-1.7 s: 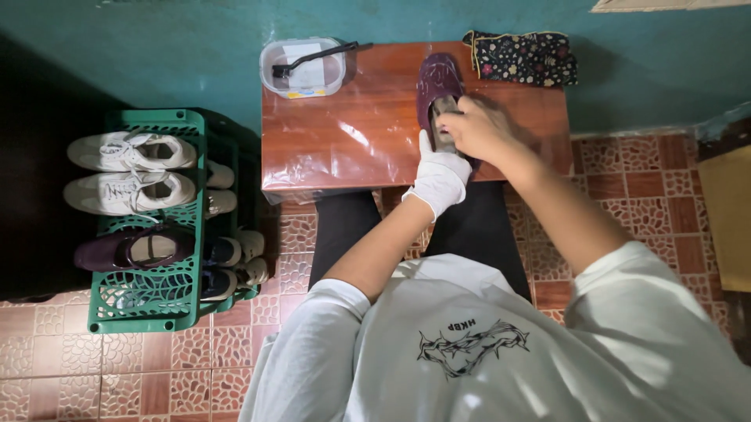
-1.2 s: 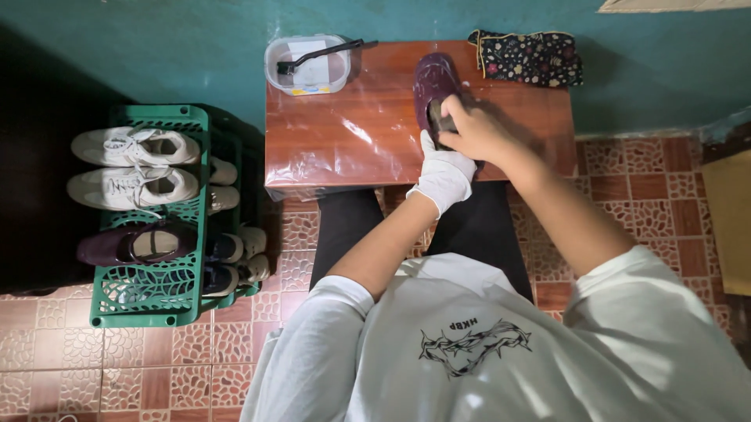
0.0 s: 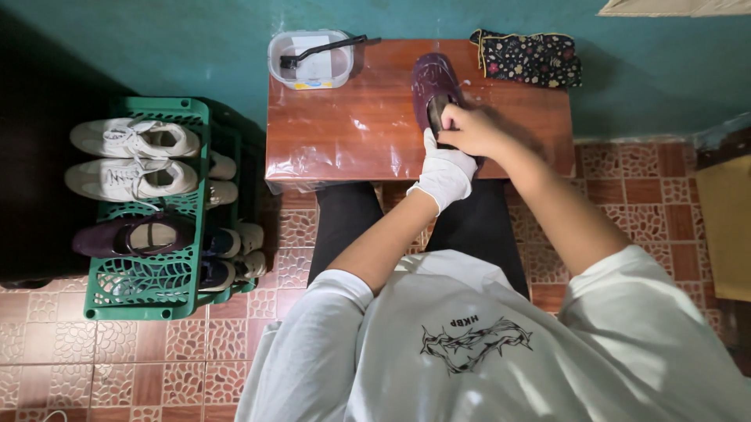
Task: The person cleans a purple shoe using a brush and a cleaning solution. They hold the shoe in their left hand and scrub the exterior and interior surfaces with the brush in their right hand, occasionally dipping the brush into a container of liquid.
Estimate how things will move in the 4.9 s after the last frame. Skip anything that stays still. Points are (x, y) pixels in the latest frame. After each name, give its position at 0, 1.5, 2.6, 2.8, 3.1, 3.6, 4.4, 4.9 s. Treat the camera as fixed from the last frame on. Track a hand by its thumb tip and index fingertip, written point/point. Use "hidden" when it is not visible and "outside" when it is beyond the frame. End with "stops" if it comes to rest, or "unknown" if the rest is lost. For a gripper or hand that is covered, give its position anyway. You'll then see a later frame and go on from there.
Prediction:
wooden shoe brush: (440, 115) (454, 108) (456, 110) (455, 109) (454, 109) (455, 111) (452, 120) (458, 116)
right hand: (434, 137)/(446, 125) (451, 127)/(438, 118) (456, 134)/(447, 102) (455, 128)/(439, 106) (456, 127)/(435, 113) (455, 130)/(437, 120) (456, 146)/(444, 143) (465, 141)/(448, 132)

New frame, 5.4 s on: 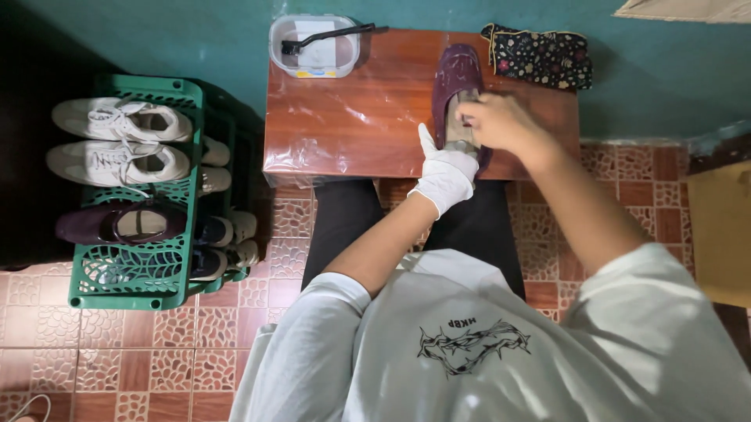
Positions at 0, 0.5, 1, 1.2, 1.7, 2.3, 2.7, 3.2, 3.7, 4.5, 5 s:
wooden shoe brush: (467, 104) (465, 102) (465, 102) (467, 103) (459, 106) (463, 107) (454, 106) (452, 113) (458, 111) (452, 121) (452, 117)
left hand: (469, 182)/(468, 157) (470, 184)/(467, 161) (475, 186)/(465, 170) (474, 185)/(467, 155) (472, 182)/(468, 153) (473, 183)/(469, 156) (470, 185)/(468, 161) (471, 184)/(470, 166) (465, 185)/(461, 174) (474, 183)/(469, 163) (470, 182)/(465, 157)
right hand: (473, 124)/(456, 115) (466, 128)/(452, 114) (447, 135)/(444, 127) (453, 139)/(464, 114) (451, 118)/(465, 100) (459, 116)/(465, 102) (456, 112)/(455, 94) (457, 108)/(455, 97) (470, 100)/(463, 90) (467, 131)/(461, 115) (450, 138)/(444, 115)

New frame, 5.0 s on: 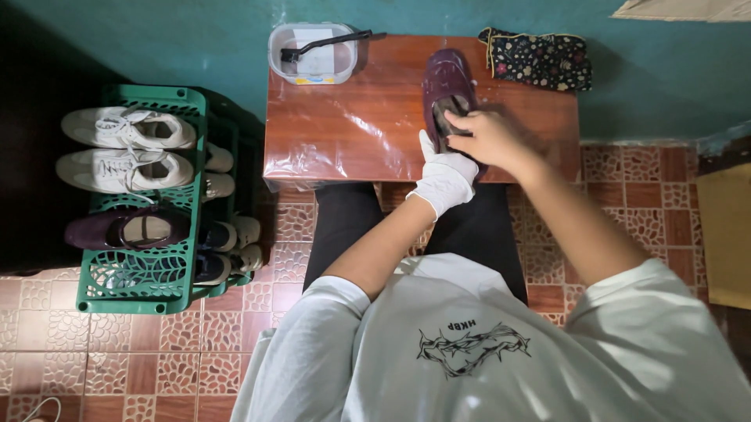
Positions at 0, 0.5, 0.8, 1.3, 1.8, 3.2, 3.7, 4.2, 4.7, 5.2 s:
wooden shoe brush: (451, 118) (449, 107) (454, 106) (461, 110) (470, 117) (454, 114) (451, 113) (453, 113) (455, 116) (453, 108)
left hand: (469, 183)/(465, 159) (470, 180)/(464, 171) (474, 187)/(467, 171) (478, 186)/(469, 165) (475, 184)/(467, 169) (465, 179)/(464, 174) (470, 176)/(470, 162) (474, 190)/(464, 178) (476, 189)/(465, 170) (477, 188)/(467, 180)
right hand: (449, 139)/(443, 117) (451, 122)/(443, 104) (458, 122)/(452, 106) (454, 129)/(463, 127) (464, 129)/(470, 126) (449, 128)/(457, 107) (449, 124)/(454, 107) (447, 123)/(454, 105) (457, 132)/(458, 116) (454, 129)/(455, 116)

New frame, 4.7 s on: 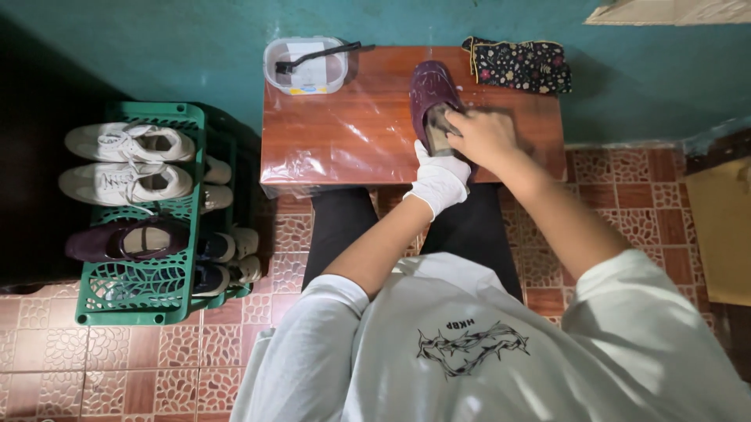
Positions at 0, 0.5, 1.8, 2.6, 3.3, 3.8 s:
wooden shoe brush: (445, 121) (443, 114) (461, 137) (459, 134) (457, 130) (440, 121)
left hand: (468, 190)/(457, 173) (469, 189)/(459, 182) (469, 184)/(460, 167) (470, 181)/(461, 165) (477, 187)/(464, 159) (470, 181)/(460, 167)
right hand: (447, 135)/(448, 121) (445, 134)/(445, 121) (463, 156)/(467, 138) (460, 153)/(464, 136) (457, 148)/(461, 132) (438, 141)/(438, 120)

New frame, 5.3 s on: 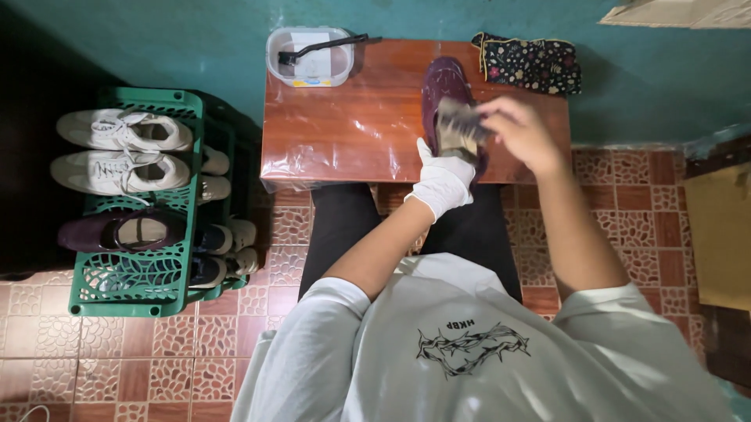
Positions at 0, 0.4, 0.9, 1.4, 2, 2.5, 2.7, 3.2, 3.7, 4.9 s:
purple flat shoe: (451, 115) (454, 123) (452, 124) (451, 111) (455, 121) (453, 135) (451, 134) (454, 131) (455, 127) (455, 136)
wooden shoe brush: (462, 120) (486, 78) (464, 80) (514, 92) (500, 99) (457, 103) (454, 106) (457, 76) (490, 63) (474, 96)
left hand: (471, 193)/(467, 169) (461, 200)/(463, 183) (459, 199)/(457, 194) (466, 193)/(466, 170) (471, 197)/(471, 175) (463, 210)/(467, 185) (464, 216)/(467, 183) (466, 213)/(466, 184) (469, 212)/(464, 187) (449, 201)/(441, 188)
right hand: (485, 118)/(479, 107) (486, 99)/(493, 72) (478, 101)/(476, 76) (506, 113)/(510, 107) (504, 115)/(517, 93) (485, 101)/(469, 85) (478, 99)/(464, 87) (489, 73)/(472, 63) (508, 83)/(504, 59) (489, 113)/(493, 93)

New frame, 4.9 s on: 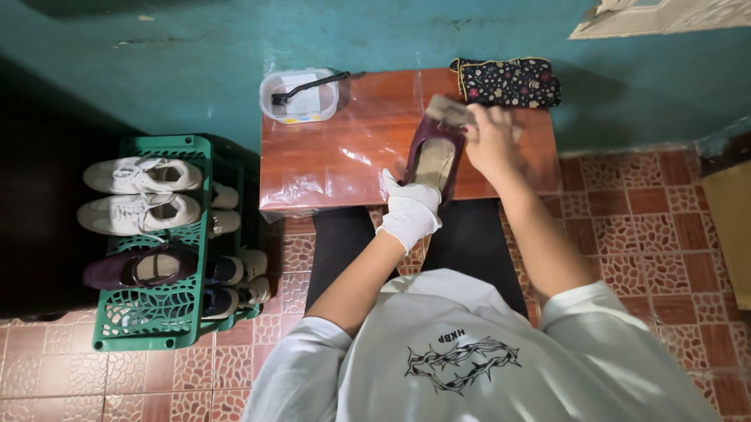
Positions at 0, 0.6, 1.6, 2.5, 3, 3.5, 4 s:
wooden shoe brush: (453, 115) (471, 115) (462, 145) (449, 154) (441, 169) (474, 153) (433, 158)
left hand: (435, 214)/(428, 202) (419, 225)/(415, 207) (413, 208)/(417, 207) (406, 202)/(411, 203) stops
right hand: (469, 129)/(471, 110) (489, 132)/(485, 110) (471, 165)/(478, 145) (452, 175)/(464, 154) (445, 191)/(455, 169) (470, 175)/(485, 156) (438, 176)/(443, 154)

